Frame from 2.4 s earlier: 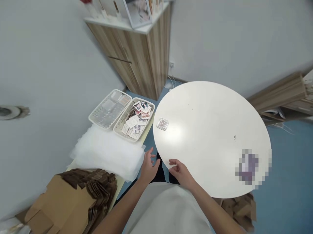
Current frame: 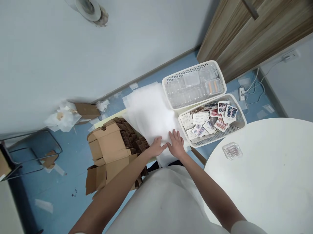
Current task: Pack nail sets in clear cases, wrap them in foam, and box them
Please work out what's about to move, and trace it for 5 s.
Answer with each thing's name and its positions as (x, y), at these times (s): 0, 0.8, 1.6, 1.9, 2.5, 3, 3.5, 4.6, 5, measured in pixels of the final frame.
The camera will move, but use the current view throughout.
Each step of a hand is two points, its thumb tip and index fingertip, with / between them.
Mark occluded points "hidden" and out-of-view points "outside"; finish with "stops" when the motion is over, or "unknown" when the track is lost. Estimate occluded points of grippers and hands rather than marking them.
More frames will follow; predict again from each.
white foam sheet: (156, 120) (157, 123) (156, 125) (157, 125) (159, 135) (207, 182) (236, 213) (230, 181) (231, 182)
left hand: (168, 144)/(163, 138) (157, 134)/(159, 138) (160, 139)/(160, 140) (163, 142)/(161, 138) (161, 161)/(160, 150) (184, 198)/(182, 175) (229, 227)/(234, 212) (230, 208)/(236, 200) (229, 210)/(237, 200)
right hand: (168, 143)/(169, 132) (167, 138)/(170, 129) (171, 137)/(172, 130) (178, 138)/(173, 132) (185, 165)/(179, 154) outside outside (235, 223)/(243, 213) (240, 222)/(249, 213)

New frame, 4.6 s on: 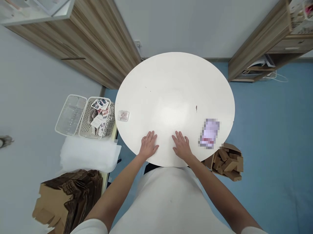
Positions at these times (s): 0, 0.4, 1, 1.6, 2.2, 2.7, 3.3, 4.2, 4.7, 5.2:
clear case with nail set: (124, 116) (124, 116) (124, 116) (125, 119) (158, 140) (164, 142) (157, 146) (157, 146) (157, 146) (157, 143)
left hand: (157, 144)/(157, 135) (159, 146)/(159, 134) (125, 128)/(121, 121) (118, 121)/(124, 119) (152, 142)/(155, 138) (159, 145)/(159, 140) (152, 160)/(154, 150) (145, 147)/(147, 148) (147, 141)/(147, 145) (152, 145)/(156, 144)
right hand: (175, 147)/(172, 137) (173, 143)/(173, 133) (132, 136)/(137, 129) (123, 123)/(130, 118) (160, 149)/(162, 142) (165, 150)/(166, 143) (166, 154)/(164, 153) (172, 155)/(171, 156) (173, 148)/(173, 151) (169, 149)/(163, 146)

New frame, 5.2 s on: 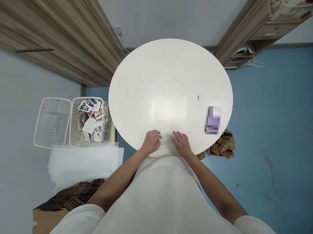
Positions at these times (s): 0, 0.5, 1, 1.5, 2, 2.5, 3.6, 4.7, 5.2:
white foam sheet: (169, 122) (171, 120) (168, 126) (170, 124) (169, 127) (167, 125) (168, 128) (164, 130) (160, 126)
left hand: (159, 141)/(163, 139) (167, 146)/(169, 137) (166, 154)/(166, 148) (161, 140)/(161, 138) (155, 136)/(153, 132) (163, 146)/(165, 136) (153, 138)/(152, 140) (160, 155)/(165, 145) (158, 158)/(162, 148)
right hand: (177, 142)/(170, 140) (171, 146)/(171, 140) (171, 152)/(170, 148) (173, 140)/(172, 135) (184, 133)/(181, 128) (170, 146)/(170, 139) (176, 138)/(175, 136) (169, 142)/(170, 144) (166, 145)/(165, 136)

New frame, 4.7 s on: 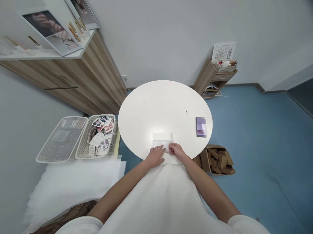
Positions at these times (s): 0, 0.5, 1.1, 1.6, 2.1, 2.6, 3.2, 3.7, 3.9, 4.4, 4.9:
white foam sheet: (163, 144) (160, 142) (157, 146) (160, 145) (160, 145) (160, 145) (162, 148) (164, 146) (164, 144) (163, 144) (150, 140)
left hand: (163, 159)/(166, 149) (161, 163)/(164, 153) (153, 150)/(145, 147) (158, 152)/(157, 151) (161, 156)/(162, 155) (159, 158)/(162, 149) (161, 162)/(163, 147) (161, 152)/(162, 147) (161, 148)/(158, 143) (160, 148)/(157, 146) (146, 145)/(146, 143)
right hand: (170, 145)/(170, 147) (167, 149)/(165, 142) (161, 155)/(162, 145) (160, 156)/(160, 146) (163, 149)/(161, 146) (165, 152)/(162, 145) (165, 160)/(161, 149) (167, 149)/(165, 147) (167, 145)/(168, 138) (167, 157)/(166, 146) (152, 149)/(153, 143)

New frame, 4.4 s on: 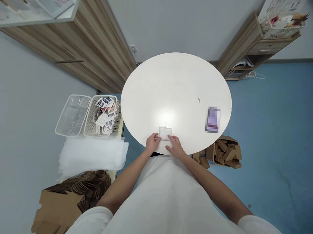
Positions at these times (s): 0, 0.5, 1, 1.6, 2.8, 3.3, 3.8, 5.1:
white foam sheet: (165, 133) (152, 127) (133, 114) (131, 111) stops
brown cardboard box blank: (56, 211) (56, 211) (56, 211) (56, 211) (56, 211) (56, 211) (56, 211) (55, 222)
left hand: (161, 138)/(159, 135) (148, 133)/(148, 130) (129, 119)/(128, 115) (128, 117)/(126, 112) (132, 151)/(132, 148) (93, 200)/(93, 192) outside/(73, 226) outside
right hand: (167, 148)/(168, 136) (152, 138)/(155, 131) (130, 125)/(134, 118) (128, 122)/(132, 114) (144, 142)/(143, 134) (103, 184)/(101, 175) (75, 231)/(68, 226) (71, 232)/(77, 221)

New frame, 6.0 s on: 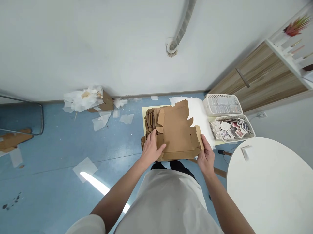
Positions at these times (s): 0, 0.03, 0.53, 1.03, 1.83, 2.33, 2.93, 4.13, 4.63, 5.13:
brown cardboard box blank: (177, 132) (177, 132) (188, 137) (203, 144) (288, 227) (270, 211) (270, 211) (257, 200) (263, 203) (257, 201)
left hand: (164, 144)/(155, 129) (164, 144)/(155, 129) (162, 143)/(154, 129) (179, 139)/(176, 127) (279, 205)/(278, 197) (261, 196)/(259, 188) (246, 208)/(249, 206) (243, 201)/(247, 201) (250, 203)/(266, 203) (242, 201)/(260, 202)
right hand: (200, 144)/(203, 135) (201, 144)/(204, 135) (217, 150)/(218, 142) (236, 168)/(231, 162) outside outside outside (282, 226)/(278, 219) (285, 232)/outside (248, 216)/(268, 212)

